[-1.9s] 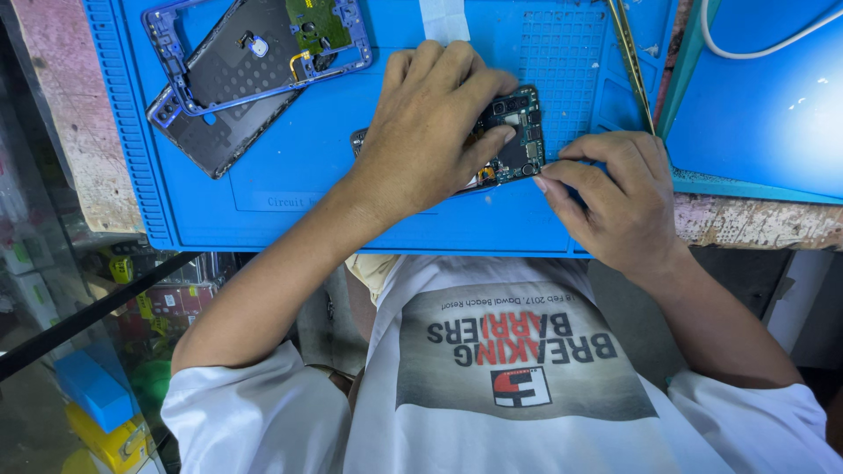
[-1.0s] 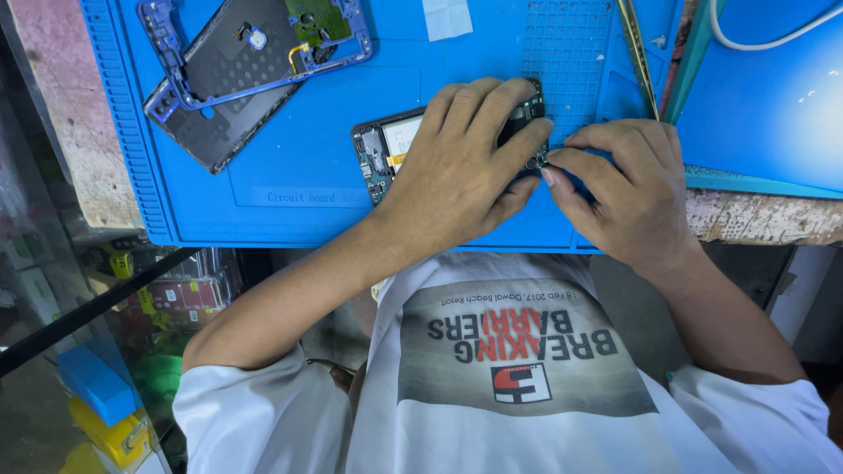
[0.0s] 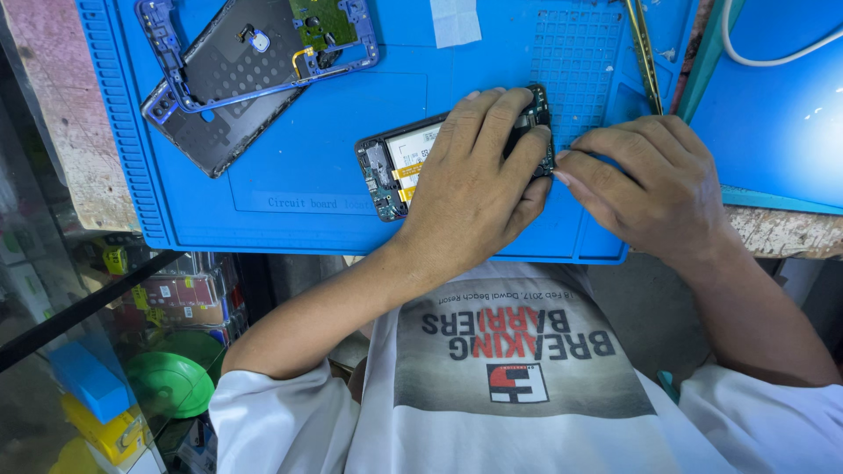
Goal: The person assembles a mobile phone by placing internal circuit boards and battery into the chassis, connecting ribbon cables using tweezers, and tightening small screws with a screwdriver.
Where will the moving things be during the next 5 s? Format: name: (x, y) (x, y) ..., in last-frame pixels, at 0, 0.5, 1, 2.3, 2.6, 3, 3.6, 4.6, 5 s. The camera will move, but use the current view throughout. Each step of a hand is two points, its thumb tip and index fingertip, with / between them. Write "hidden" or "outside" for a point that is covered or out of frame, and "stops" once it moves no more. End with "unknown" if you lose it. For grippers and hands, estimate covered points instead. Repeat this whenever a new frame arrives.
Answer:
left hand: (542, 180)/(543, 126) (521, 212)/(518, 147) (521, 201)/(513, 106) (477, 207)/(461, 101) (489, 208)/(502, 130) (512, 211)/(520, 143) (497, 211)/(513, 110) (512, 208)/(529, 158) (512, 206)/(530, 158)
right hand: (558, 175)/(566, 163) (560, 190)/(556, 174) (561, 193)/(564, 171) (522, 208)/(519, 142) (520, 201)/(521, 146) (574, 200)/(579, 181) (566, 189)/(583, 140) (552, 224)/(549, 198) (550, 220)/(546, 193)

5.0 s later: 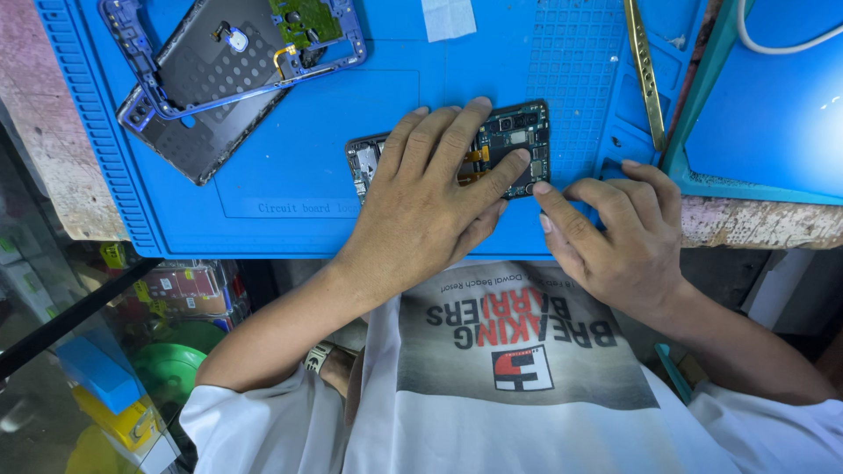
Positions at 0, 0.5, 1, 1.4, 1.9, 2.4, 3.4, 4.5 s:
opened phone chassis with battery and circuit board: (449, 158) (449, 158) (451, 167) (442, 169) (436, 169) (446, 158) (454, 138) (459, 145)
left hand: (504, 207)/(522, 159) (504, 206)/(521, 156) (494, 216)/(513, 165) (446, 224)/(465, 129) (361, 241)/(324, 143) (378, 229)/(334, 135) (390, 211)/(345, 123) (392, 218)/(353, 130)
right hand: (544, 219)/(540, 192) (546, 219)/(536, 188) (543, 216)/(533, 190) (535, 208)/(530, 183) (538, 204)/(559, 172) (533, 189)/(540, 135) (531, 178)/(519, 161) (522, 188)/(531, 162)

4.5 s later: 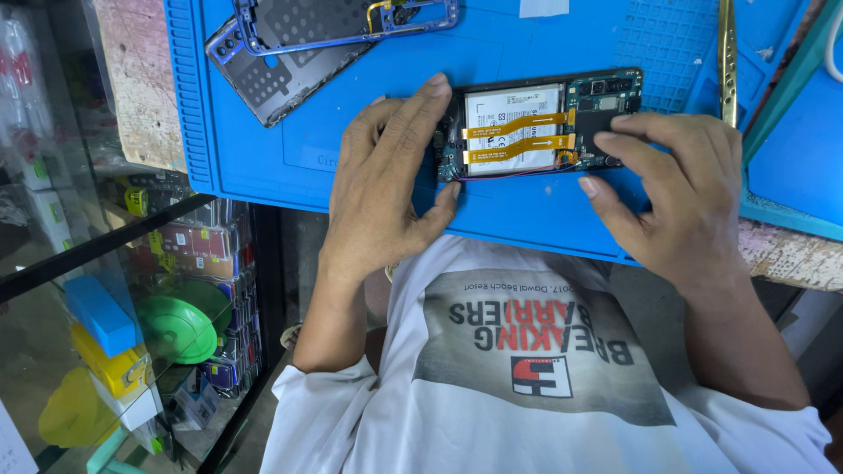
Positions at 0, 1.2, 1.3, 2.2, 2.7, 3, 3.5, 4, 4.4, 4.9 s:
left hand: (449, 191)/(438, 91) (451, 181)/(440, 91) (453, 182)/(443, 92) (452, 182)/(444, 94) (446, 193)/(446, 94) (453, 190)/(449, 89) (547, 209)/(583, 177) (530, 203)/(539, 173) (459, 188)/(454, 155) (455, 182)/(448, 146)
right hand: (589, 180)/(606, 153) (584, 201)/(594, 194) (584, 197)/(592, 187) (592, 192)/(585, 170) (595, 177)/(588, 167) (606, 180)/(611, 161) (604, 155)/(615, 128) (598, 157)/(617, 138) (610, 164)/(618, 144) (600, 155)/(620, 143)

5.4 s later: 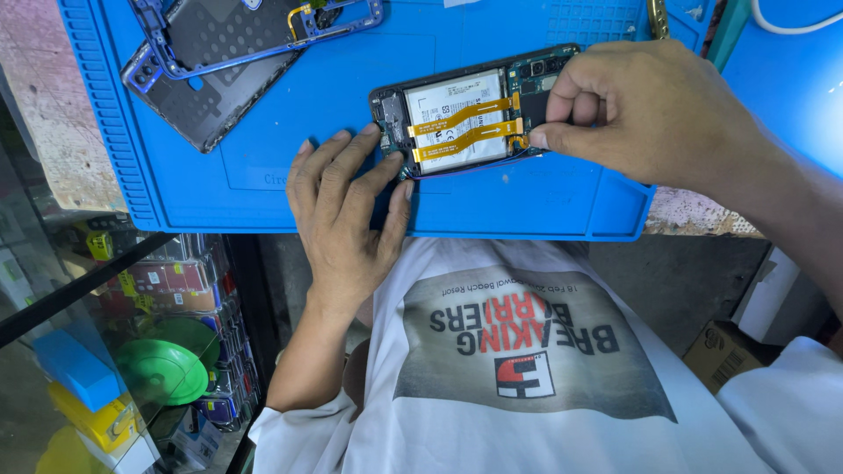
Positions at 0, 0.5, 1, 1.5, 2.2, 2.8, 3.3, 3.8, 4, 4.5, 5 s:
gold tweezers: (657, 18) (657, 18) (657, 18) (657, 18) (657, 18) (657, 18) (657, 18) (657, 18) (653, 6) (518, 253) (363, 258)
left hand: (411, 186)/(395, 162) (409, 185)/(394, 165) (405, 188)/(393, 163) (410, 184)/(396, 146) (413, 184)/(399, 90) (413, 182)/(395, 94) (410, 181)/(384, 96) (415, 178)/(392, 95) (415, 178)/(389, 91) (486, 245)/(529, 209) (389, 220)/(383, 200)
right hand: (546, 143)/(565, 120) (546, 141)/(563, 120) (578, 142)/(591, 130) (552, 184)/(557, 171) (548, 181)/(557, 159) (537, 174)/(539, 169) (529, 188)/(530, 171) (595, 133)/(618, 113) (650, 75)/(676, 50) (551, 263)/(559, 243) (570, 185)/(579, 173)

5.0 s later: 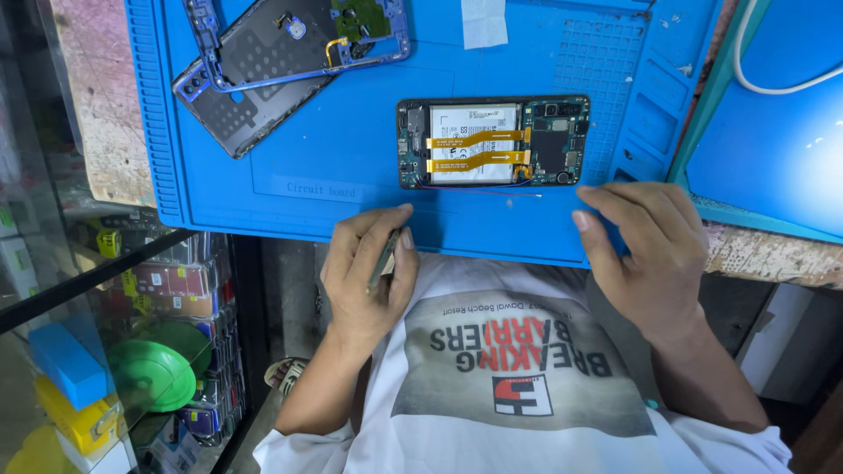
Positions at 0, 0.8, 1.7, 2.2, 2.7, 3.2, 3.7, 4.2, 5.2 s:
gold tweezers: (385, 258) (430, 277) (338, 220) (339, 221) (337, 222) (400, 240) (536, 228) (542, 222) (547, 216)
left hand: (405, 229)/(402, 209) (457, 239)/(455, 224) (391, 204)/(377, 188) (395, 205)/(386, 190) (391, 203)/(382, 188) (435, 224)/(424, 213) (532, 221)/(540, 201) (532, 221)/(538, 204) (535, 208)/(545, 188)
right hand: (578, 212)/(588, 201) (558, 207)/(560, 178) (556, 213)/(562, 203) (550, 251)/(564, 247) (568, 235)/(580, 231) (583, 200)/(595, 193) (579, 198)/(591, 191) (575, 200)/(586, 189) (565, 191)/(577, 177)

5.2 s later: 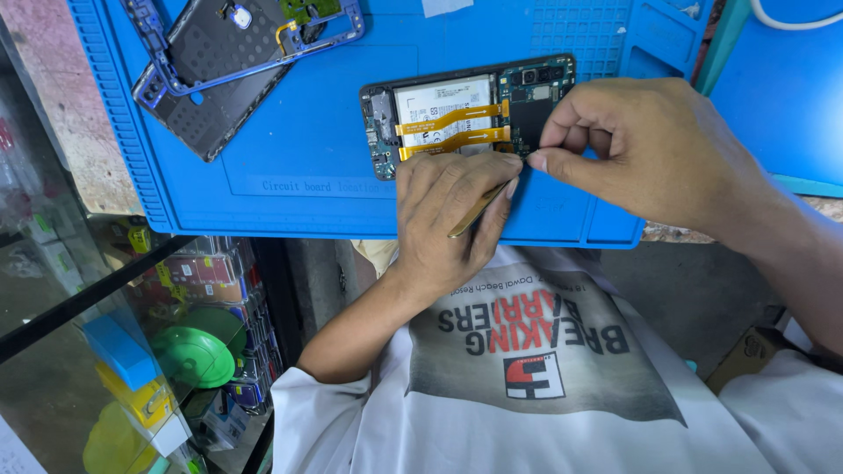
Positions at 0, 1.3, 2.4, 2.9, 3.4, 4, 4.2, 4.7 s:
gold tweezers: (481, 207) (478, 209) (479, 217) (476, 214) (472, 224) (475, 235) (476, 229) (467, 218)
left hand: (510, 187)/(513, 165) (510, 187)/(511, 165) (514, 189)/(512, 169) (510, 186)/(511, 167) (510, 193)/(511, 175) (508, 212)/(513, 189) (509, 208)/(513, 188) (504, 190)/(505, 173)

